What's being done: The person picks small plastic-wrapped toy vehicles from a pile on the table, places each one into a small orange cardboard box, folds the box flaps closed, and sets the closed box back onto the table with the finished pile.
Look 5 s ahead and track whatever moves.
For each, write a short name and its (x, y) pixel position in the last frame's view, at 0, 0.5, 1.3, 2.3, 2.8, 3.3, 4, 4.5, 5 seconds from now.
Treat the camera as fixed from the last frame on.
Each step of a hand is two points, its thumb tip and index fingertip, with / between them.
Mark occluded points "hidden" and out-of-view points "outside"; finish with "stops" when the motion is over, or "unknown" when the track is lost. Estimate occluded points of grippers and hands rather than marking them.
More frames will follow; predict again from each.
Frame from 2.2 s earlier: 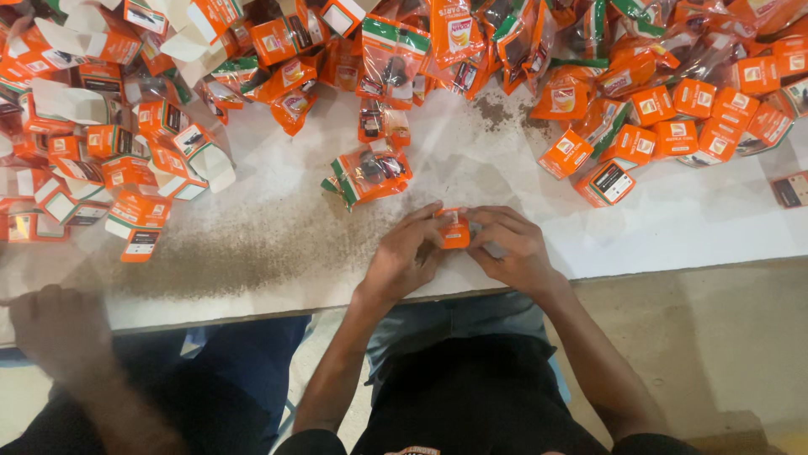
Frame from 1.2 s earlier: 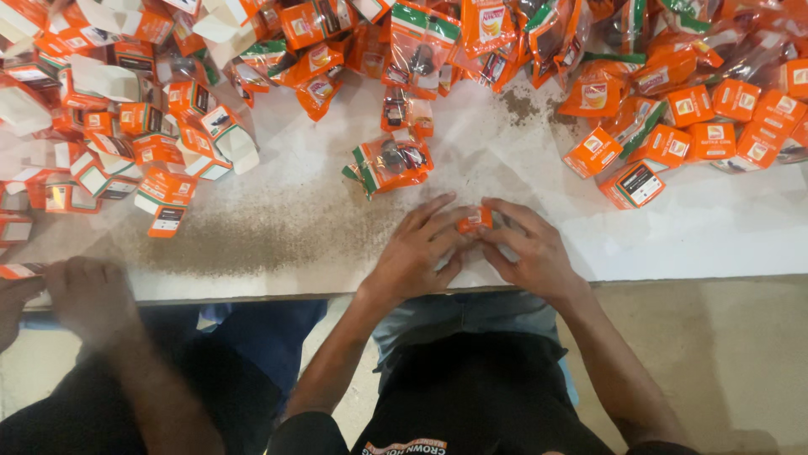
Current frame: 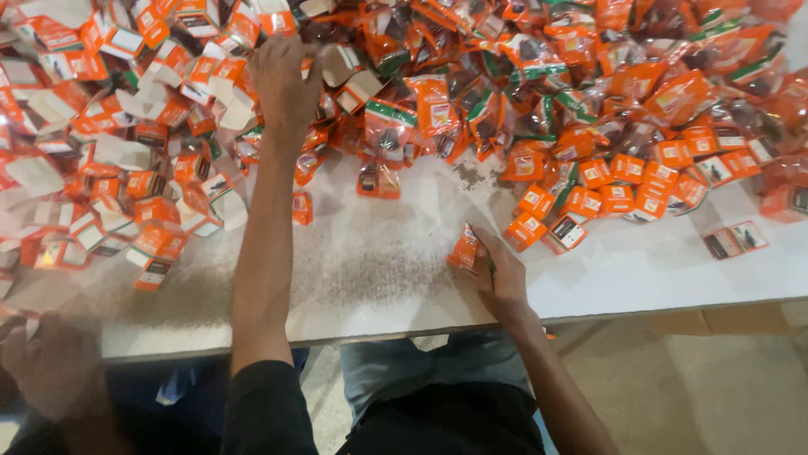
small orange cardboard box: (293, 57) (405, 251) (407, 264) (411, 261) (415, 253) (423, 248) (422, 249) (433, 261) (431, 259)
toy in orange plastic pouch: (468, 250) (483, 261) (418, 258) (413, 260) (415, 258) (423, 252) (425, 252) (436, 261) (436, 257)
left hand: (322, 50)/(307, 39) (399, 253)/(411, 241) (424, 281)/(413, 227) (425, 285)/(419, 228) (426, 276)/(405, 235) (414, 276)/(417, 248) (420, 272)/(411, 240) (427, 281)/(426, 249) (429, 282)/(427, 248)
right hand: (482, 250)/(481, 228) (500, 257)/(492, 239) (451, 277)/(432, 254) (425, 265)/(429, 244) (417, 285)/(430, 243) (436, 274)/(432, 241) (435, 274)/(428, 239) (465, 263)/(449, 254) (443, 267)/(432, 260)

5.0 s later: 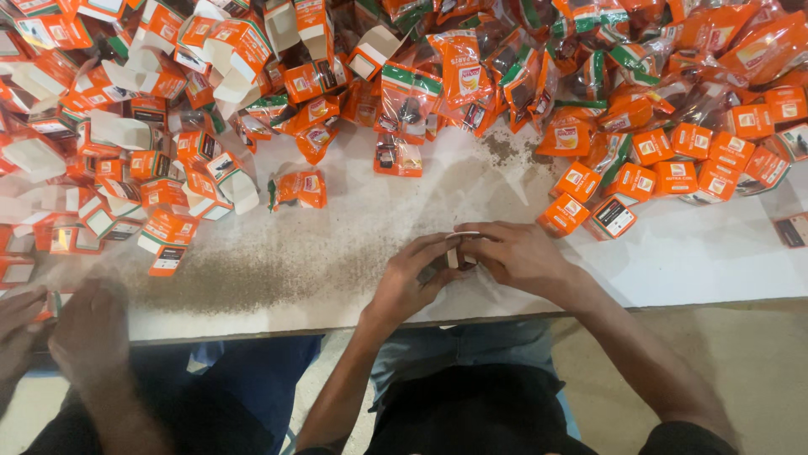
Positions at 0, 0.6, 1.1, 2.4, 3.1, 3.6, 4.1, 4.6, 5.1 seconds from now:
small orange cardboard box: (462, 252) (463, 241) (455, 224) (457, 227) (575, 245) (555, 189) stops
small orange cardboard box: (374, 53) (374, 53) (374, 53) (374, 53) (374, 53) (374, 53) (388, 31) (440, 231) (456, 239)
toy in orange plastic pouch: (398, 157) (398, 157) (398, 157) (398, 157) (401, 156) (429, 211) (483, 246) (505, 267) (464, 250)
left hand: (459, 276)/(458, 239) (459, 265)/(456, 229) (454, 255)/(458, 240) (456, 255)/(447, 243) (415, 177)/(378, 123) (436, 226)/(426, 205) (374, 52)/(377, 23) (455, 266)/(449, 218) (463, 273)/(446, 210)
right hand: (474, 258)/(463, 250) (474, 259)/(476, 225) (475, 252)/(466, 229) (468, 249)/(459, 233) (575, 257)/(579, 238) (484, 245)/(494, 201) (489, 256)/(478, 220) (536, 266)/(506, 249) (459, 266)/(475, 226)

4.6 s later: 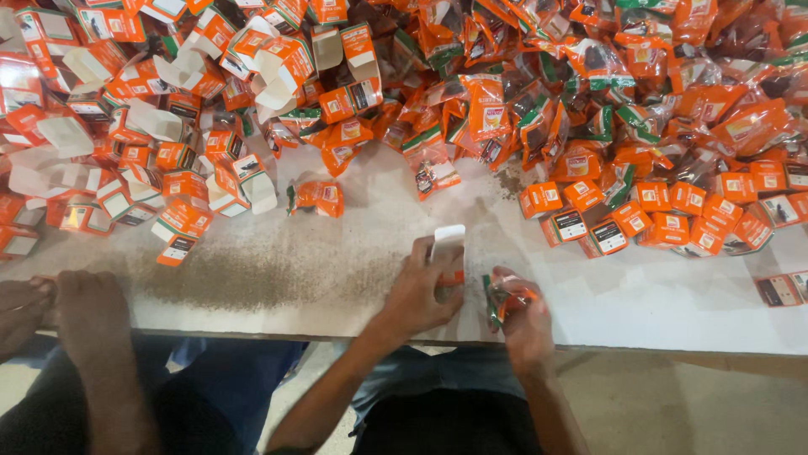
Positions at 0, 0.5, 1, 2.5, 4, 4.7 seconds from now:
small orange cardboard box: (448, 257) (461, 266) (459, 266) (471, 272) (478, 284) (495, 284)
toy in orange plastic pouch: (508, 298) (468, 277) (463, 274) (465, 282) hidden hidden
left hand: (460, 292)/(460, 245) (466, 300)/(458, 237) (468, 304)/(455, 241) (457, 303)/(456, 265) (462, 310)/(458, 297) (456, 298)/(450, 289)
right hand: (539, 299)/(511, 281) (465, 292)/(484, 256) (466, 283)/(472, 258) (465, 302)/(480, 273) (472, 308)/(468, 293) (466, 316)/(472, 284)

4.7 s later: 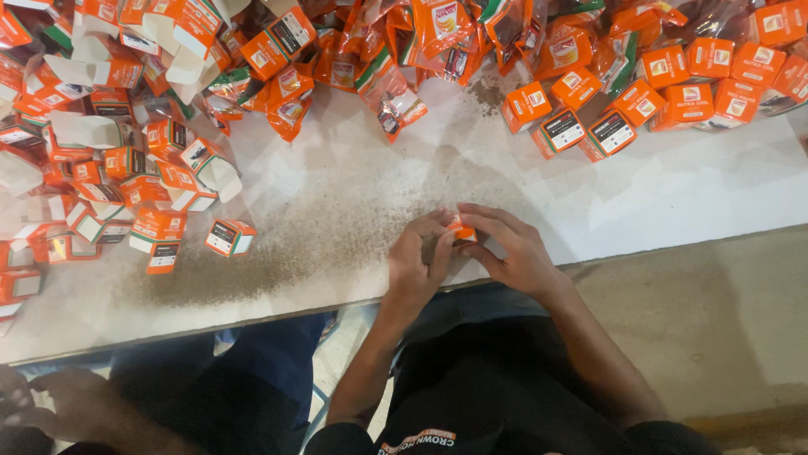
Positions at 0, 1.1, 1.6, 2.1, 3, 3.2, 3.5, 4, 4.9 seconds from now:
small orange cardboard box: (461, 227) (561, 171) stops
small orange cardboard box: (278, 43) (278, 43) (271, 36) (296, 66) (461, 223) (450, 229) (457, 231) (470, 230) (469, 229)
toy in orange plastic pouch: (391, 95) (403, 109) (466, 199) (494, 186) (510, 194) (521, 198) (513, 231) (475, 221) (470, 230)
left hand: (450, 234)/(441, 226) (414, 128)/(418, 100) (302, 49)/(283, 4) (320, 73)/(295, 29) (469, 242)/(452, 195) (461, 256)/(430, 203) (471, 265)/(446, 208) (478, 257)/(460, 223) (468, 257)/(452, 220)
right hand: (464, 250)/(462, 216) (519, 208)/(535, 175) (483, 213)/(464, 177) (501, 200)/(492, 161) (502, 190)/(508, 166) (527, 201)/(551, 166) (519, 236)/(539, 211) (483, 247)/(481, 214) (469, 247)/(467, 232)

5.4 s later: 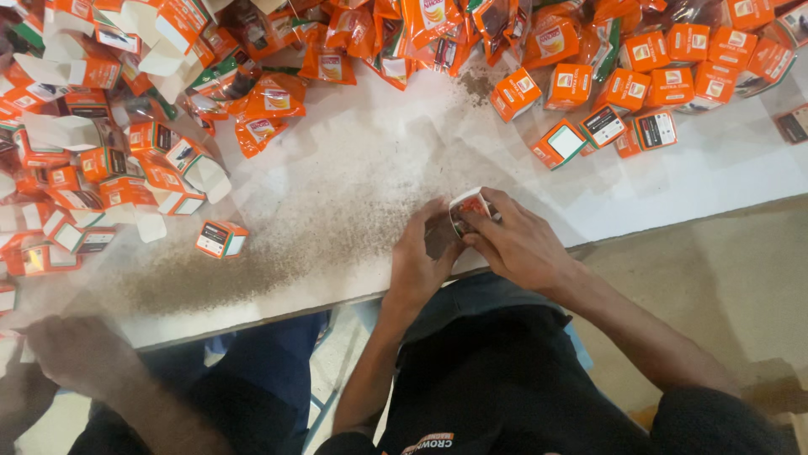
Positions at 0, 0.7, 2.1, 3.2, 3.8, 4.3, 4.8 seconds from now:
small orange cardboard box: (470, 212) (459, 205) (461, 208) (514, 221) (711, 122) stops
toy in orange plastic pouch: (276, 96) (276, 96) (276, 96) (276, 96) (329, 127) (473, 204) (481, 204)
left hand: (464, 241)/(441, 202) (445, 235)/(454, 198) (453, 223)/(452, 214) (374, 177)/(366, 141) (331, 139)/(321, 130) (331, 66)/(325, 30) outside
right hand: (472, 240)/(464, 214) (469, 232)/(463, 210) (467, 229)/(465, 204) (519, 246)/(519, 239) (682, 154)/(693, 132) (472, 213)/(470, 192) (477, 209)/(479, 191)

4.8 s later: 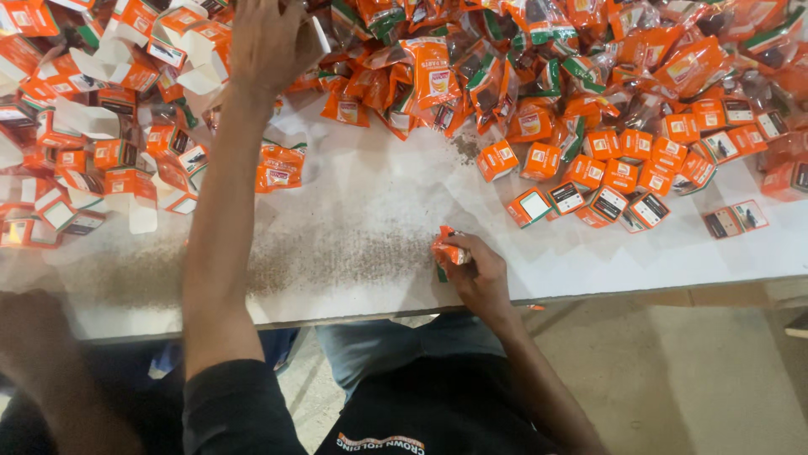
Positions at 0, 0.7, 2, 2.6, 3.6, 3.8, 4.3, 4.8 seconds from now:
small orange cardboard box: (309, 35) (404, 243) (407, 241) (403, 247) (407, 262) (406, 261) (407, 258) (418, 255)
toy in orange plastic pouch: (449, 252) (444, 269) (405, 243) (401, 250) hidden hidden hidden hidden
left hand: (322, 40)/(313, 15) (417, 268)/(403, 222) (420, 266)/(404, 225) (404, 264)/(390, 237) (403, 277)/(404, 267) (406, 281)/(406, 265) (410, 284)/(400, 274) (416, 279)/(414, 269)
right hand: (446, 256)/(449, 240) (446, 269)/(462, 236) (417, 265)/(410, 240) (422, 274)/(422, 239) (423, 277)/(421, 259) (417, 277)/(412, 257) (418, 280)/(410, 266) (431, 280)/(424, 272)

